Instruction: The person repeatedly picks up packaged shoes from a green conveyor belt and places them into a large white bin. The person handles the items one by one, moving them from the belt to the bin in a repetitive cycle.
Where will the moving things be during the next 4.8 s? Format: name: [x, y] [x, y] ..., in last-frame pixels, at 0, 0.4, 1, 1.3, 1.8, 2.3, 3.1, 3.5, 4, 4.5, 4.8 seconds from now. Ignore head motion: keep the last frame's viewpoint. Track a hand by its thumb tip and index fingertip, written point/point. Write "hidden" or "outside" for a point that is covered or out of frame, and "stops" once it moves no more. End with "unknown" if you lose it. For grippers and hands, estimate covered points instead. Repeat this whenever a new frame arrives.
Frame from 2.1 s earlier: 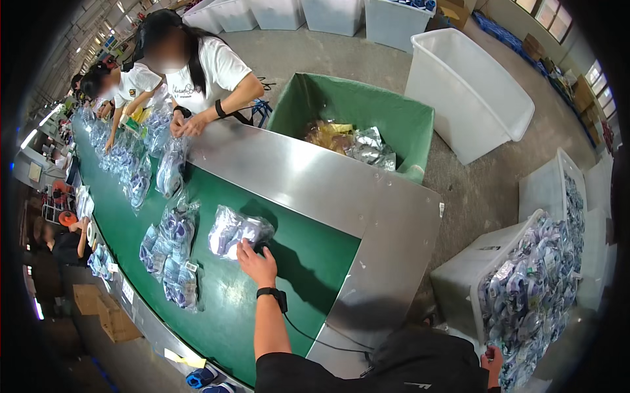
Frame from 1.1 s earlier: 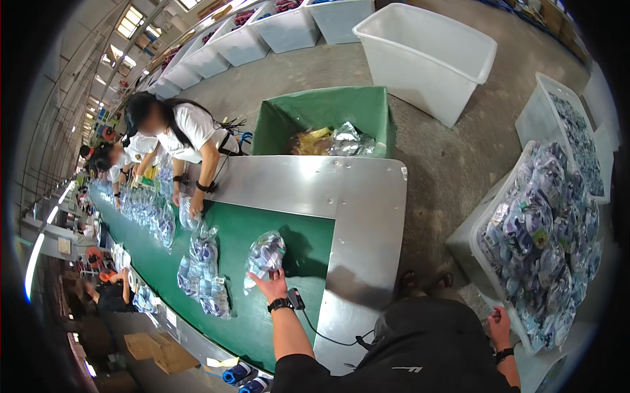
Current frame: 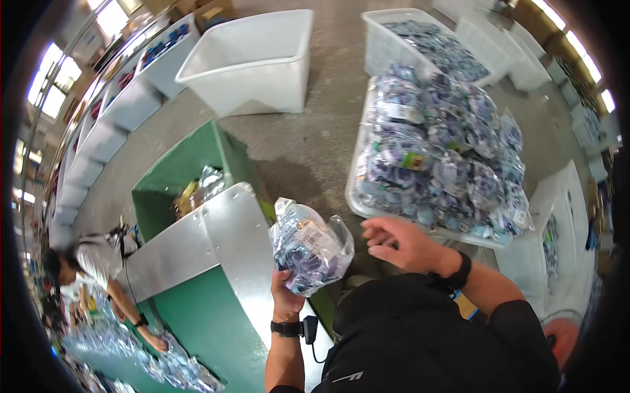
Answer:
bagged pair of blue and purple shoes: [310, 249] [393, 221] [501, 185] [508, 165] [510, 170] stops
bagged pair of blue and purple shoes: [202, 378] [202, 378] [202, 378] [202, 378] [202, 378] [202, 378] [222, 367] [228, 362] [233, 344] [252, 299] [322, 268]
left hand: [286, 272]/[290, 250] [368, 228]/[382, 221] [437, 222]/[430, 212] [388, 247]/[379, 236] [342, 295]/[333, 290] [283, 351]/[272, 348] [234, 376]/[227, 386] [236, 371]/[235, 377] [239, 355]/[237, 365] [237, 318]/[244, 307] [296, 288]/[277, 261]
right hand: [376, 249]/[368, 226] [435, 201]/[424, 189] [525, 179]/[518, 159] [524, 168]/[515, 175] [500, 169]/[498, 165] [419, 206]/[412, 197] [367, 240]/[364, 230] [372, 240]/[371, 232] [365, 250]/[362, 242] [331, 265]/[326, 256] [342, 260]/[337, 237]

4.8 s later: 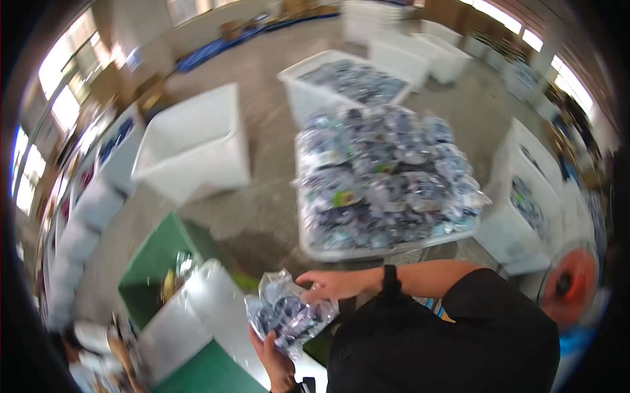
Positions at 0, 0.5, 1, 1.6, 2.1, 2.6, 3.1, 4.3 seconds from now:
bagged pair of blue and purple shoes: [290, 311] [409, 176] [437, 124] [434, 125] [434, 125] hidden hidden hidden
left hand: [273, 333]/[253, 317] [344, 249]/[331, 237] [339, 267]/[317, 261] [323, 299]/[305, 297] [316, 306]/[302, 302] [286, 357]/[276, 358] outside outside
right hand: [302, 299]/[297, 283] [411, 173]/[399, 166] [432, 127]/[430, 131] [431, 139]/[428, 144] [405, 181]/[398, 186] [362, 242]/[357, 245] [344, 270]/[344, 271] [352, 268]/[352, 267]

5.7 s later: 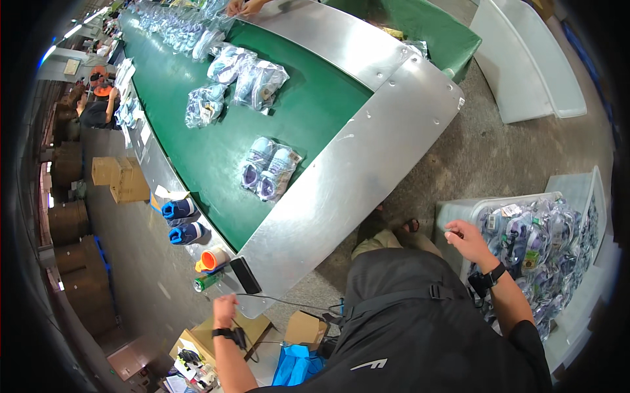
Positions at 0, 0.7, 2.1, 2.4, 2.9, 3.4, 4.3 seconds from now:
bagged pair of blue and purple shoes: [269, 169] [269, 169] [269, 169] [277, 171] [295, 148] [455, 199] [565, 332]
left hand: [232, 293]/[235, 304] [205, 270]/[204, 276] [261, 208]/[256, 201] [268, 176]/[255, 160] [274, 149]/[280, 157] [405, 161]/[407, 173] [534, 287]/[534, 276]
right hand: [447, 236]/[447, 229] [476, 188]/[474, 178] unknown

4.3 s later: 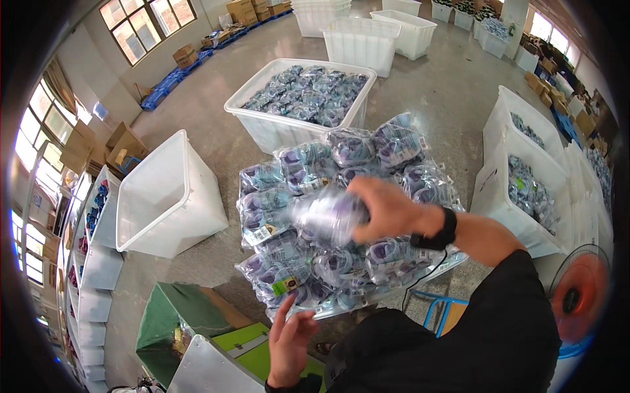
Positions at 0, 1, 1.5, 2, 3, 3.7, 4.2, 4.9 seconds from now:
bagged pair of blue and purple shoes: [330, 216] [364, 184] stops
left hand: [289, 319]/[288, 301] outside outside outside outside outside outside outside
right hand: [355, 230]/[354, 199] [340, 257]/[331, 239] [326, 334]/[313, 328] [308, 357]/[298, 351] outside/[271, 385] [287, 389]/[276, 377] [288, 390]/[277, 369] outside/[272, 392]

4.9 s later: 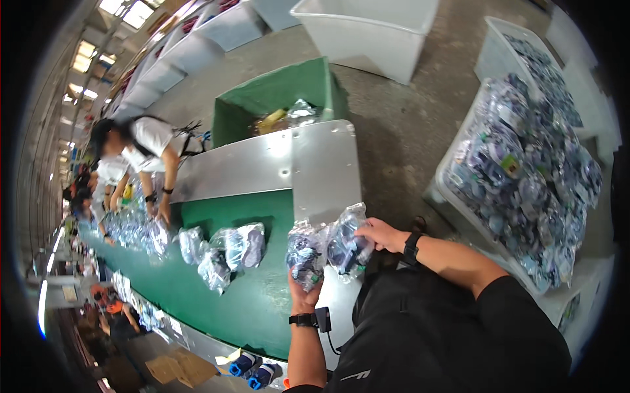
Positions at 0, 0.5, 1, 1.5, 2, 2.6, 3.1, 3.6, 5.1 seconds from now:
bagged pair of blue and purple shoes: [349, 241] [458, 178] [594, 169] [587, 148] [580, 152] stops
bagged pair of blue and purple shoes: [307, 253] [373, 193] [551, 109] [563, 117] [560, 124] stops
bagged pair of blue and purple shoes: [243, 246] [243, 246] [243, 246] [243, 246] [243, 246] [243, 246] [273, 244] [286, 244] [519, 78]
left hand: [295, 263]/[306, 253] [336, 196]/[351, 194] [536, 97]/[526, 99] [550, 107]/[545, 107] [521, 132]/[519, 129] [335, 224]/[329, 217] [260, 261]/[250, 264] [280, 244]/[266, 247] [370, 232]/[350, 213]
right hand: [355, 233]/[358, 236] [476, 176]/[469, 163] [606, 176]/[602, 174] [595, 163]/[594, 162] [577, 183]/[579, 175] [515, 196]/[511, 189] [458, 206]/[453, 196] [453, 217]/[450, 207] [524, 95]/[528, 73]

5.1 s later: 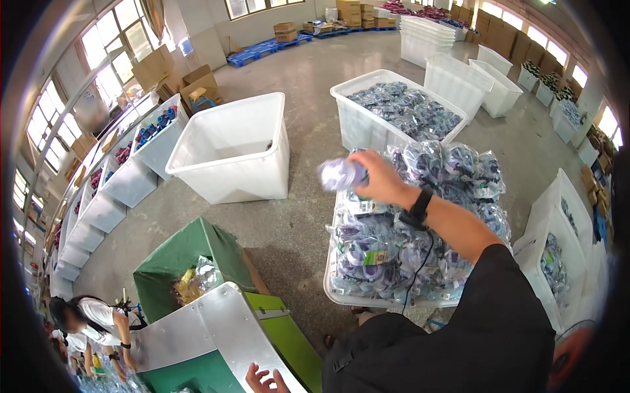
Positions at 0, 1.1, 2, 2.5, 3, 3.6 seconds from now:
bagged pair of blue and purple shoes: hidden outside outside [246, 360] stops
left hand: [276, 371]/[253, 365] outside outside/[233, 392] [251, 392]/[249, 389] outside outside
right hand: [355, 189]/[351, 163] [351, 298]/[339, 286] [320, 341]/[307, 332] [329, 343]/[315, 335] [353, 346]/[344, 338] [310, 347]/[300, 342]

